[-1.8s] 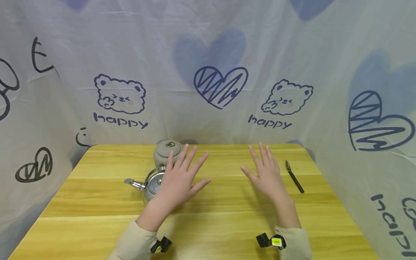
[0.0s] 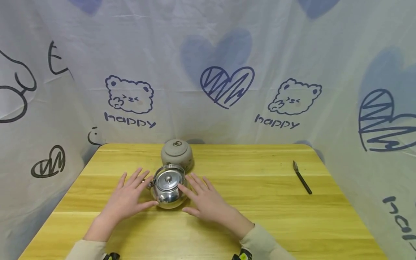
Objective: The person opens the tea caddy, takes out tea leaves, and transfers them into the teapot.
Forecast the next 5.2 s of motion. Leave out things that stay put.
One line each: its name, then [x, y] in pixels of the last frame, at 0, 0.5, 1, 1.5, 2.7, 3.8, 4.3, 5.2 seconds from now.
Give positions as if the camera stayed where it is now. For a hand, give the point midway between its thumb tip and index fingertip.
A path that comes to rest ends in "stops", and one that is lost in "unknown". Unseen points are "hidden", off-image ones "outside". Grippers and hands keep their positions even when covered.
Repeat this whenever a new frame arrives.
stainless steel teapot: [170, 188] [179, 187] [198, 186] [215, 183] [237, 168] stops
round steel teapot lid: [169, 180] [179, 179] [197, 178] [215, 175] [237, 161] stops
left hand: [157, 186] [168, 187] [186, 185] [203, 182] [226, 164] unknown
right hand: [180, 193] [190, 192] [210, 192] [226, 189] unknown

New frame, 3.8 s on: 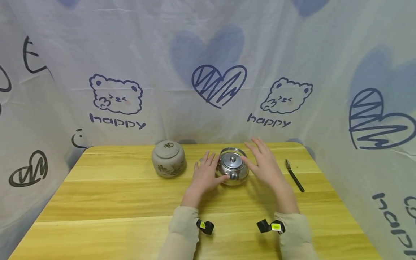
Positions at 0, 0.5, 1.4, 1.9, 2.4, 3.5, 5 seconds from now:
round steel teapot lid: [233, 160] [233, 160] [232, 161] [231, 161] [232, 160] [251, 151] [261, 166]
right hand: [240, 149] [237, 144] [230, 154] [229, 156] [230, 155] [249, 147] [258, 161]

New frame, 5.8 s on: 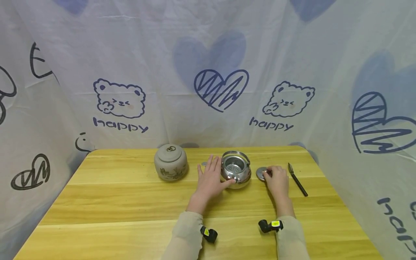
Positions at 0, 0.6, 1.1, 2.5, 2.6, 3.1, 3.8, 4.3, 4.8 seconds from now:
right hand: [261, 168] [262, 170] [263, 167] [262, 147] [258, 147] [234, 149] [193, 158] [183, 158] [179, 157]

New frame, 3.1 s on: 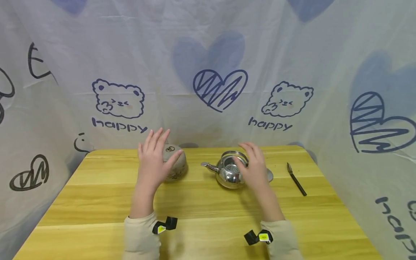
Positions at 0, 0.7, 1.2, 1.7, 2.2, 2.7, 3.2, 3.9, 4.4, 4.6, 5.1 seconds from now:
gray ceramic tea caddy lid: [170, 152] [170, 152] [170, 152] [170, 153] [170, 152] [169, 152] [169, 150] [153, 148] [138, 156] [136, 161] [138, 171]
left hand: [177, 141] [171, 147] [171, 152] [171, 152] [171, 151] [171, 150] [171, 149] [156, 147] [141, 154] [139, 159] [141, 168]
right hand: [233, 149] [192, 158] [182, 158] [178, 157] stops

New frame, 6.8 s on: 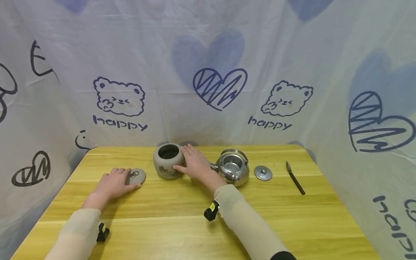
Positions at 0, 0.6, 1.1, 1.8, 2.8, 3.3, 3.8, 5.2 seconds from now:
left hand: [138, 174] [137, 169] [134, 161] [147, 148] [166, 150] unknown

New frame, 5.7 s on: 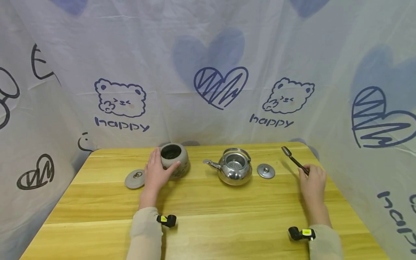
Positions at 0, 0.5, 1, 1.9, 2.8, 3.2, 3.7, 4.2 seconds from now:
dark long-handled tea scoop: [298, 163] [293, 156] [278, 153] [234, 153] [200, 148] [191, 147] [184, 148] [182, 146]
right hand: [296, 166] [293, 160] [279, 157] [239, 157] [205, 149] [196, 147] [188, 146] [185, 143]

